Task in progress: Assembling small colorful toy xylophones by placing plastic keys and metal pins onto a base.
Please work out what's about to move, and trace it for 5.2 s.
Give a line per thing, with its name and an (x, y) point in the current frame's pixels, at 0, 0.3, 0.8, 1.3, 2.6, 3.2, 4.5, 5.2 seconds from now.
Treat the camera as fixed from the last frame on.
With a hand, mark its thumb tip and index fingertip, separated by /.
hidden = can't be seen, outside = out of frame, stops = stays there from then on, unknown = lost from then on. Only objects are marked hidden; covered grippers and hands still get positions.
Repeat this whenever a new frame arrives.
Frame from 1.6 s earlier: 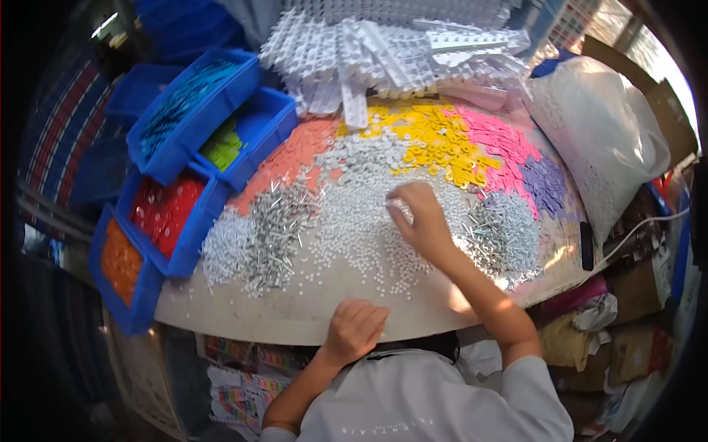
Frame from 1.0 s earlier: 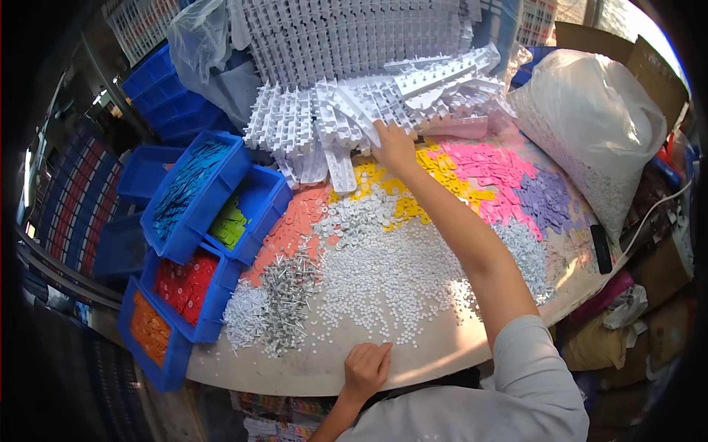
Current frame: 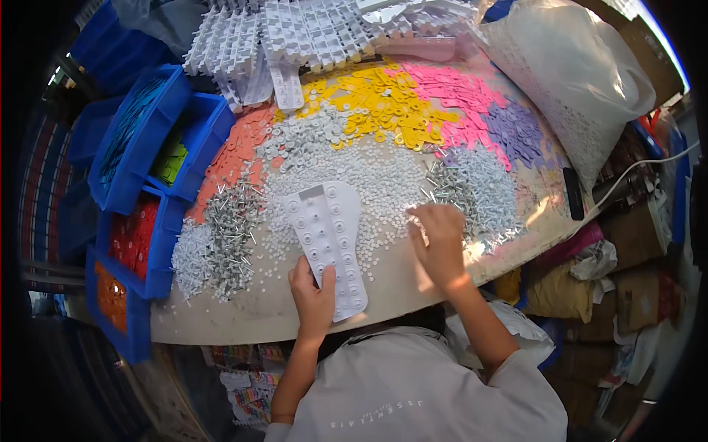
left hand: (326, 266)/(320, 257) (340, 262)/(323, 247) (260, 235)/(252, 239) (264, 228)/(259, 229) (318, 194)/(310, 189) (323, 195)/(315, 192) (256, 207)/(253, 201) (327, 233)/(324, 226)
right hand: (409, 231)/(407, 220) (436, 196)/(438, 191) (437, 191)/(440, 189) (372, 207)/(367, 199) (432, 167)/(437, 165) (440, 154)/(439, 143) (342, 231)/(336, 225) (441, 203)/(443, 199)

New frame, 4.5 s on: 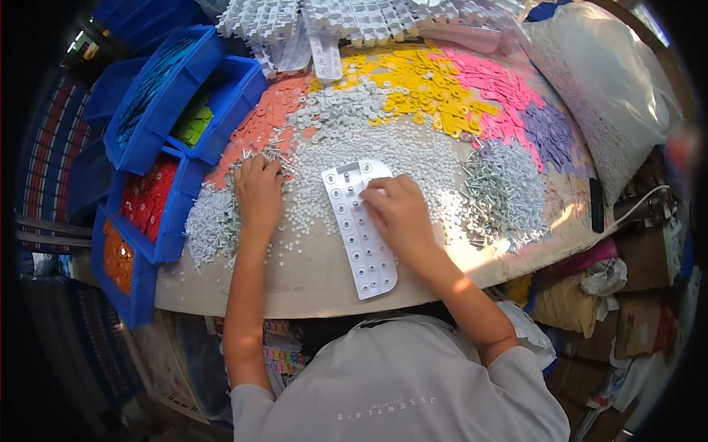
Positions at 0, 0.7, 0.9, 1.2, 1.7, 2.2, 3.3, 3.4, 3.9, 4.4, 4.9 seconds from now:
left hand: (280, 177)/(278, 170) (356, 211)/(353, 203) (363, 215)/(358, 208) (367, 225)/(363, 218) (282, 191)/(280, 188) (336, 227)/(334, 214) (270, 203)/(268, 194) (274, 201)/(272, 192) (264, 198)/(261, 195) (367, 280)/(364, 273) (379, 293)/(378, 287)
right hand: (371, 211)/(366, 204) (472, 194)/(474, 191) (476, 189)/(478, 186) (469, 196)/(468, 193) (380, 235)/(377, 219) (444, 203)/(443, 194) (422, 231)/(420, 221) (400, 247)/(400, 239) (378, 270)/(379, 267) (395, 259)/(385, 246) (395, 260)/(385, 246)

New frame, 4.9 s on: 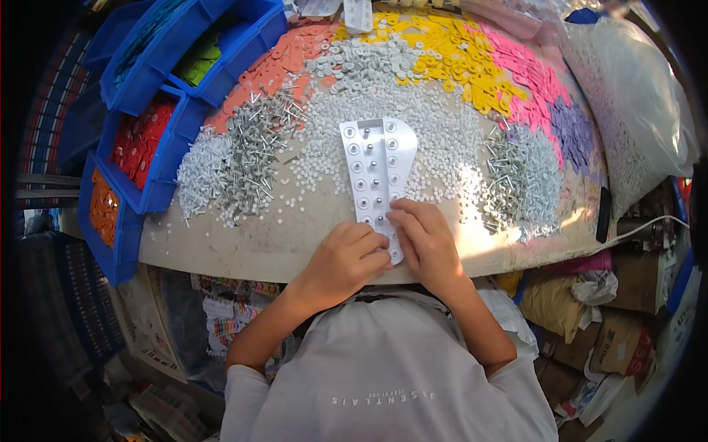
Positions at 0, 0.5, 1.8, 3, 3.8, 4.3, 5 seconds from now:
left hand: (381, 266)/(382, 259) (368, 156)/(356, 124) (370, 97)/(368, 97) (355, 119)/(355, 112) (234, 52)/(234, 52) (183, 22)/(177, 14) (343, 92)/(336, 86)
right hand: (402, 231)/(395, 215) (416, 197)/(412, 184) (414, 103)/(415, 99) (412, 148)/(414, 144) (411, 150)/(414, 147) unknown

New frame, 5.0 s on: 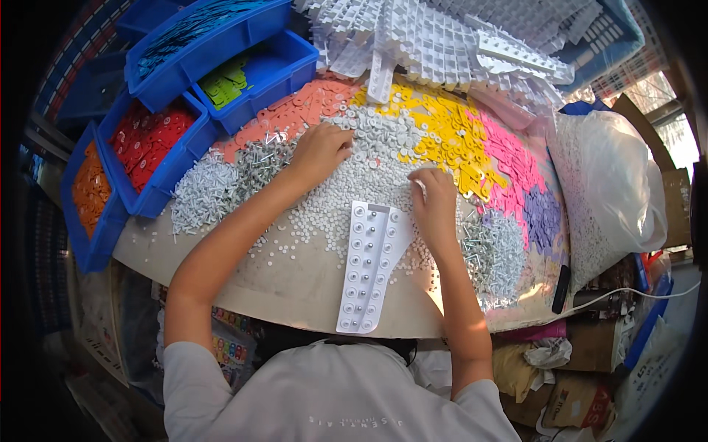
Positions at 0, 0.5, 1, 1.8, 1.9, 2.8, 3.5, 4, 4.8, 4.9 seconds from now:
left hand: (348, 153)/(344, 146) (361, 183)/(358, 178) (361, 211)/(360, 207) (355, 212)/(353, 208) (352, 198)/(351, 195) (354, 171)/(353, 166) (355, 229)/(354, 223) (346, 157)/(343, 151) (343, 161)/(341, 154) (346, 165)/(344, 159)
right hand: (413, 184)/(412, 179) (374, 165)/(374, 160) (386, 168)/(389, 163) (403, 234)/(404, 229) (403, 234)/(404, 230) (396, 233)/(396, 229) (394, 233)/(394, 227) (404, 229)/(404, 229) (406, 247)/(411, 235) (406, 249)/(410, 236)

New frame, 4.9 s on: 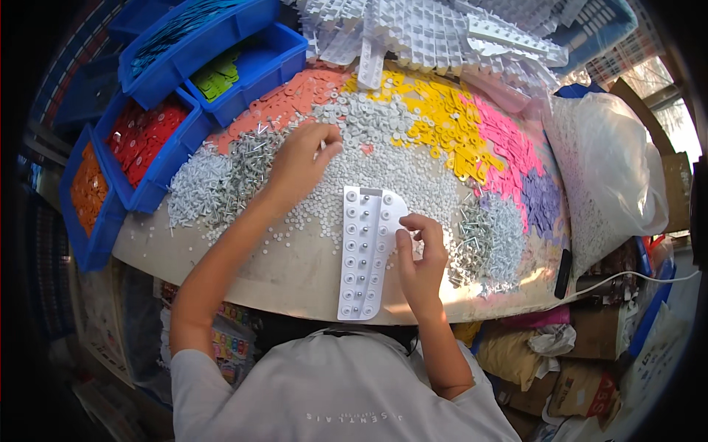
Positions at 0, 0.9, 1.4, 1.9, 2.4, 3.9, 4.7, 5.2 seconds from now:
left hand: (338, 151)/(335, 145) (349, 235)/(351, 230) (351, 231)/(350, 225) (349, 158)/(348, 154) (348, 147)/(347, 142) (341, 252)/(341, 247) (347, 243)/(344, 234) (350, 139)/(348, 133)
right hand: (401, 233)/(405, 220) (394, 236)/(397, 233) (387, 233)/(390, 229) (390, 236)/(391, 230) (414, 231)/(417, 223) (392, 252)/(394, 247) (384, 247)/(388, 243) (400, 137)/(400, 132)

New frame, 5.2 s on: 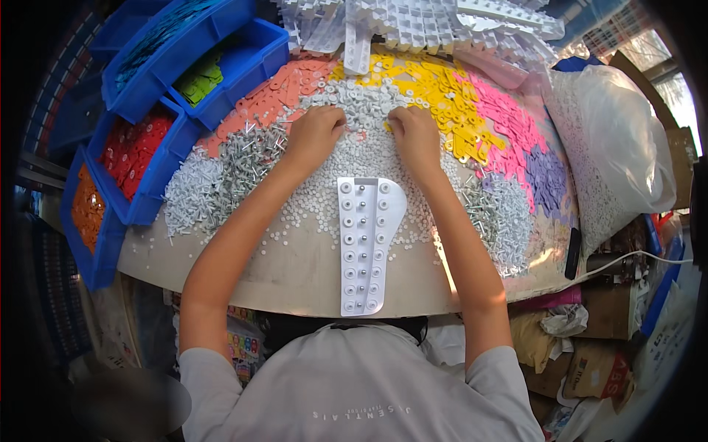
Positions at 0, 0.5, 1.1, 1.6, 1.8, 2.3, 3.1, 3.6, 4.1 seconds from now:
left hand: (342, 129)/(339, 122) (342, 210)/(345, 204) (350, 260)/(351, 253) (346, 263)/(347, 256) (347, 259)/(347, 255) (344, 134)/(343, 128) (344, 144)/(341, 134) (349, 281)/(353, 274) (350, 279)/(352, 270)
right hand: (394, 122)/(393, 117) (399, 162)/(402, 158) (384, 259)/(382, 252) (381, 258)/(383, 252) (381, 259)/(385, 254) (417, 188)/(414, 179) (374, 141)/(374, 138) (391, 272)/(386, 266) (384, 278)/(382, 267)

